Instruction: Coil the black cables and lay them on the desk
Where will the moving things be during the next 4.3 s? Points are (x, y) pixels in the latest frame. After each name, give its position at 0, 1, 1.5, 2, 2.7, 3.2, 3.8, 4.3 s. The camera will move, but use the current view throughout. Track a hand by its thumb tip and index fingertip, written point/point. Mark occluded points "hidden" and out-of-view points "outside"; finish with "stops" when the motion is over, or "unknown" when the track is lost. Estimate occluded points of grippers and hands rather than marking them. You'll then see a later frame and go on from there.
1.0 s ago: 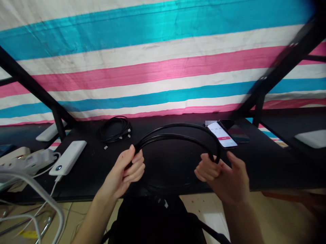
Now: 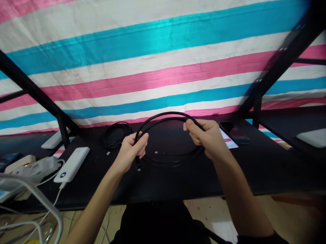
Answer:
black cable: (169, 137) (160, 136) (157, 126) (156, 129) (158, 130) stops
left hand: (149, 134)/(144, 146) (139, 111)/(136, 129) (151, 123)/(145, 135) (150, 132)/(147, 133) (155, 138)/(155, 131) (151, 139)/(153, 130) (154, 139)/(157, 137) (151, 140)/(156, 138)
right hand: (184, 121)/(183, 132) (171, 127)/(170, 134) (170, 121)/(176, 131) (164, 128)/(165, 128) (167, 133)/(169, 126) (169, 130)/(169, 126) (169, 130)/(166, 128) (164, 133)/(162, 134)

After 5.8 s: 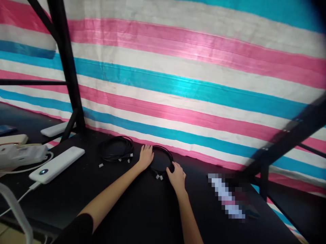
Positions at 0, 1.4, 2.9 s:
black cable: (117, 147) (113, 140) (105, 219)
left hand: (155, 152)/(154, 146) (110, 141)/(111, 141) (94, 217)/(107, 212)
right hand: (169, 168)/(171, 161) (171, 164)/(170, 161) outside

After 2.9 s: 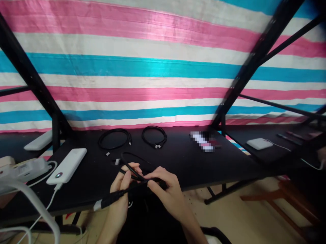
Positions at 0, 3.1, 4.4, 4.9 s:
black cable: (133, 178) (179, 150) (160, 137) (151, 152)
left hand: (130, 170)/(135, 167) (149, 126)/(151, 125) (120, 148)/(123, 142) (135, 141)/(138, 138)
right hand: (147, 181)/(143, 181) (257, 138)/(252, 144) (193, 125)/(189, 126) (170, 141)/(167, 135)

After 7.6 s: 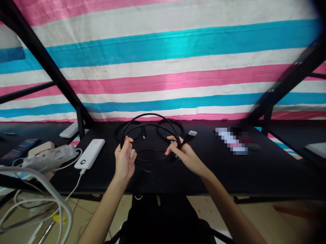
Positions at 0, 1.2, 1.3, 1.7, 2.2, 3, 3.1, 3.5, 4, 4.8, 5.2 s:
black cable: (152, 139) (161, 144) (163, 144) (159, 154) (173, 148) (198, 153) (197, 153) (178, 147) (166, 137) (174, 128) (174, 127)
left hand: (131, 137)/(132, 142) (140, 142)/(145, 141) (138, 139)/(143, 139) (122, 129)/(126, 129) (135, 136)/(134, 131) (198, 144)/(196, 143) (197, 144)/(195, 143) (178, 129)/(174, 137) (163, 117)/(162, 128) (156, 129)/(155, 130) (157, 126)/(158, 122)
right hand: (170, 145)/(167, 143) (177, 144)/(178, 142) (176, 146)/(179, 142) (179, 150)/(185, 150) (188, 151)/(190, 144) (197, 146)/(203, 146) (198, 145)/(205, 149) (181, 135)/(184, 138) (173, 122)/(175, 131) (200, 115)/(194, 128) (204, 116)/(196, 130)

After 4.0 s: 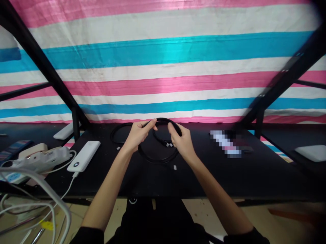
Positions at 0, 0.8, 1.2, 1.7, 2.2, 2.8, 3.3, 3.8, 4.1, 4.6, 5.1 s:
black cable: (159, 140) (167, 131) (167, 130) (168, 154) (171, 151) (168, 131) (170, 129) (166, 130) stops
black cable: (123, 134) (123, 134) (123, 134) (123, 134) (123, 134) (123, 134) (123, 134) (123, 134) (125, 134) (131, 134) (182, 167)
left hand: (157, 119)/(157, 130) (151, 131)/(150, 132) (151, 128)/(153, 124) (172, 147)/(163, 157) (165, 139)/(162, 145) (161, 124)/(159, 123) (162, 121)/(159, 121) (147, 125)/(143, 126) (140, 139)/(137, 138) (134, 139)/(137, 146) (170, 168)/(175, 177)
right hand: (167, 125)/(169, 134) (192, 118)/(187, 131) (196, 119)/(189, 133) (170, 143)/(170, 135) (177, 136)/(182, 145) (172, 124)/(174, 127) (173, 123)/(175, 126) (178, 125)/(180, 122) (186, 143)/(186, 140) (174, 157)/(170, 152) (180, 169)/(168, 165)

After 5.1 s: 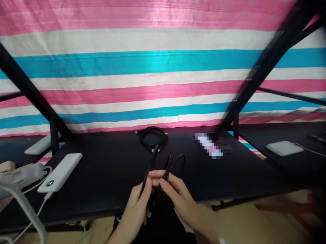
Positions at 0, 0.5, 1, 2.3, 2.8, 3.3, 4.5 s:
black cable: (162, 175) (164, 169) (161, 164) (104, 175) (141, 173) (155, 170) (141, 175)
left hand: (150, 177)/(157, 185) (99, 164)/(108, 167) (93, 171)/(101, 173) outside/(14, 202) (21, 183)/(28, 188) (80, 181)/(88, 188) (133, 176)/(150, 173)
right hand: (159, 177)/(148, 174) (220, 170)/(209, 173) (215, 161)/(207, 164) (203, 167)/(202, 167) unknown

